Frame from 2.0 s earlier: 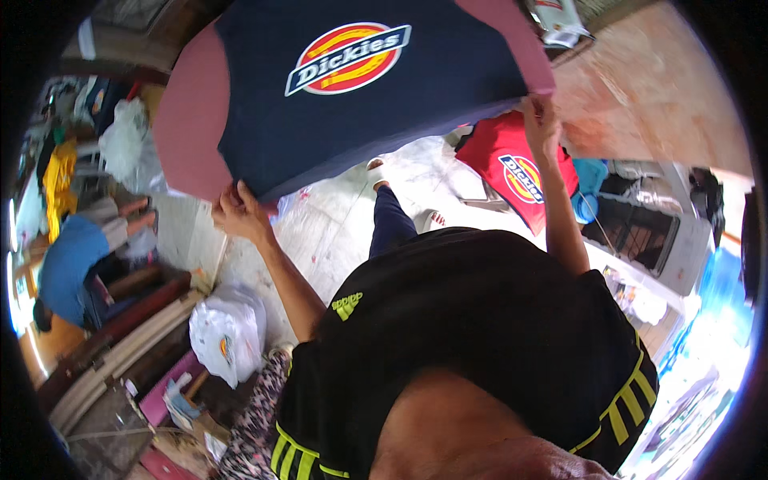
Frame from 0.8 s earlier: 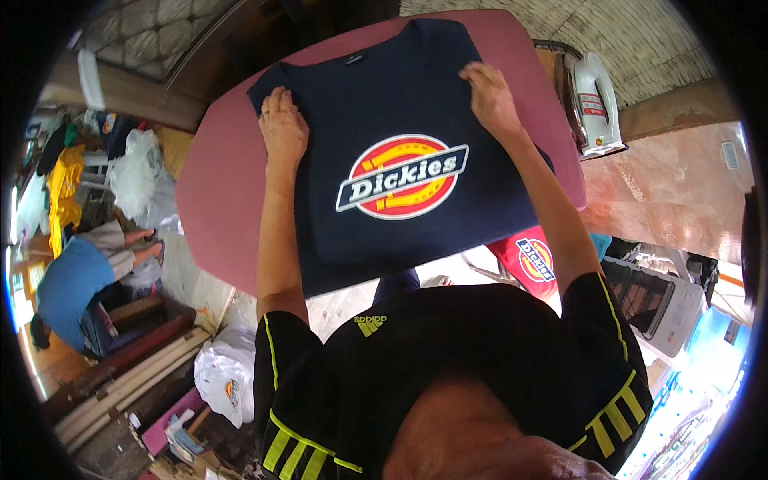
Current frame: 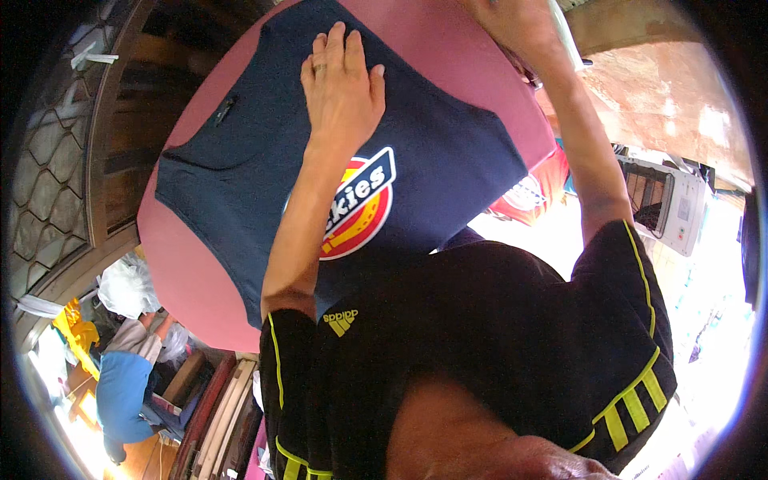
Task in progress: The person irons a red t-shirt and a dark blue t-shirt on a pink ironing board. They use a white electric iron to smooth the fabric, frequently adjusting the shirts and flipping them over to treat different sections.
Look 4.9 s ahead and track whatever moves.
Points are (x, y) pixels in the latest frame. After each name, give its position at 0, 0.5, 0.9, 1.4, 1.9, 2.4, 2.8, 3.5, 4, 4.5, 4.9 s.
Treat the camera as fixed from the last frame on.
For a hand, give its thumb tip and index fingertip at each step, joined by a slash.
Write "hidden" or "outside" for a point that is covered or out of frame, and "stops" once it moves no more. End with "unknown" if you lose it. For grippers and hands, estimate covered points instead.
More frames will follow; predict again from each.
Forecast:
dark blue sleeveless Dickies shirt: (324, 180) (332, 187) (332, 187) (332, 187) (332, 187) (332, 187) (332, 187) (331, 195) (330, 197) (336, 194) (341, 196)
white electric iron: (564, 42) (535, 40) (555, 99) (451, 126) (465, 136) (503, 181) (447, 228) (341, 296) (307, 307) (307, 311) (319, 324)
left hand: (377, 66)/(359, 32) (349, 47)/(312, 25) (404, 141)/(370, 100) (383, 186)/(346, 154) (384, 183)/(345, 153) (360, 187)/(314, 170) (272, 280)/(242, 286) (250, 294)/(245, 289) (251, 296)/(247, 289) (262, 293)/(260, 291) (258, 293)/(262, 287)
right hand: outside outside (561, 54)/(562, 41) (455, 97)/(474, 84) (467, 99)/(485, 83) (506, 186)/(515, 160) (451, 253)/(454, 217) (333, 330)/(330, 299) (298, 338)/(299, 305) (296, 339)/(305, 318) (307, 357)/(318, 342)

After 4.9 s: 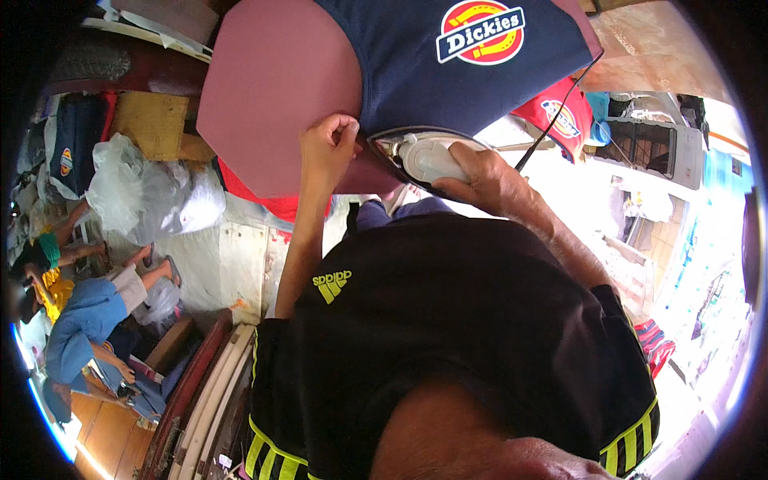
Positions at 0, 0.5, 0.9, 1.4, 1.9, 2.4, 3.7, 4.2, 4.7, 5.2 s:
dark blue sleeveless Dickies shirt: (474, 34) (469, 22) (476, 31) (481, 30) (497, 45) (474, 42) (476, 19) (478, 20) stops
white electric iron: (434, 163) (421, 124) (374, 55) outside (343, 4) (386, 118) outside stops
left hand: (356, 124)/(358, 124) outside outside outside outside outside outside outside outside outside
right hand: (438, 182)/(453, 161) (435, 116)/(441, 115) (375, 31)/(383, 38) outside outside (400, 125)/(408, 114) outside outside outside outside

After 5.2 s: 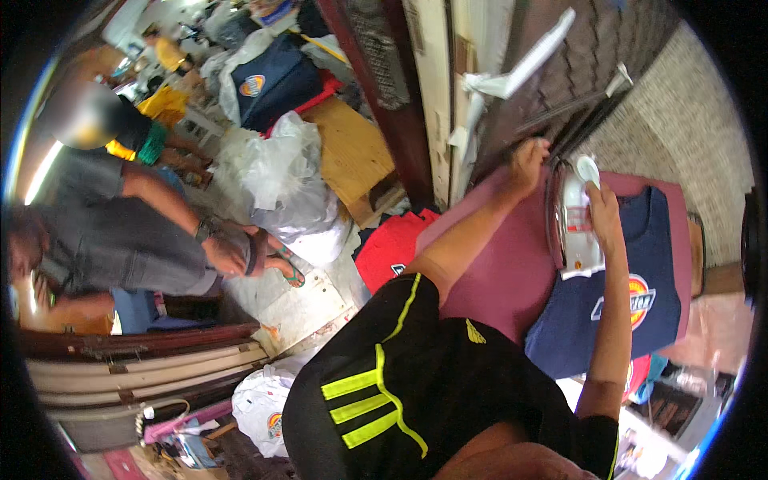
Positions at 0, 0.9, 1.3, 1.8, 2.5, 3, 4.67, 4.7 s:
dark blue sleeveless Dickies shirt: (630, 288) (625, 309) (611, 297) (622, 295) (619, 312) (607, 294) stops
white electric iron: (577, 220) (573, 265) (546, 356) (565, 309) (569, 306) (543, 369) (675, 277) (673, 272)
left hand: (536, 141)/(544, 144) (564, 168)/(551, 163) (557, 172)/(546, 162) (560, 174)/(549, 166) (559, 171)/(549, 162) (557, 167)/(547, 159) (576, 288)/(584, 253) (575, 289)/(584, 253)
right hand: (588, 184)/(585, 190) (588, 235)/(589, 229) (553, 362)/(559, 352) (582, 295)/(580, 297) (594, 281)/(589, 283) (548, 370)/(551, 366) (685, 253)/(686, 251) (683, 243)/(684, 245)

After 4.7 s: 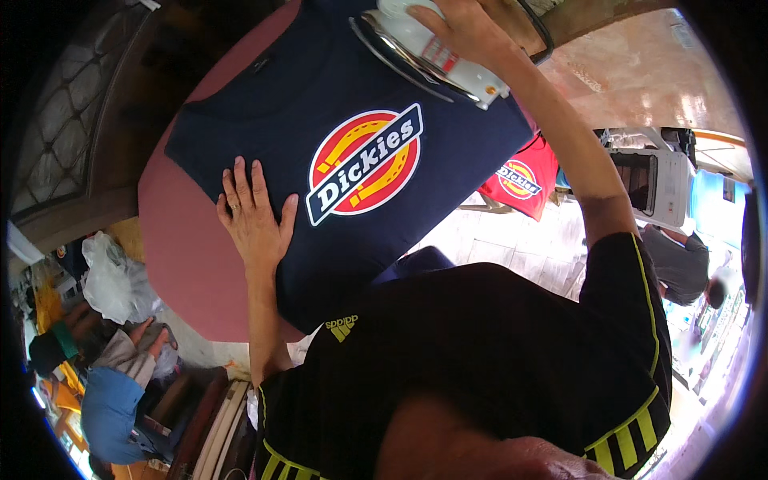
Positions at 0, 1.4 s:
white electric iron: (430, 53) (390, 21)
left hand: (287, 196)/(255, 162) (290, 0)/outside
right hand: (407, 8)/(424, 9) outside

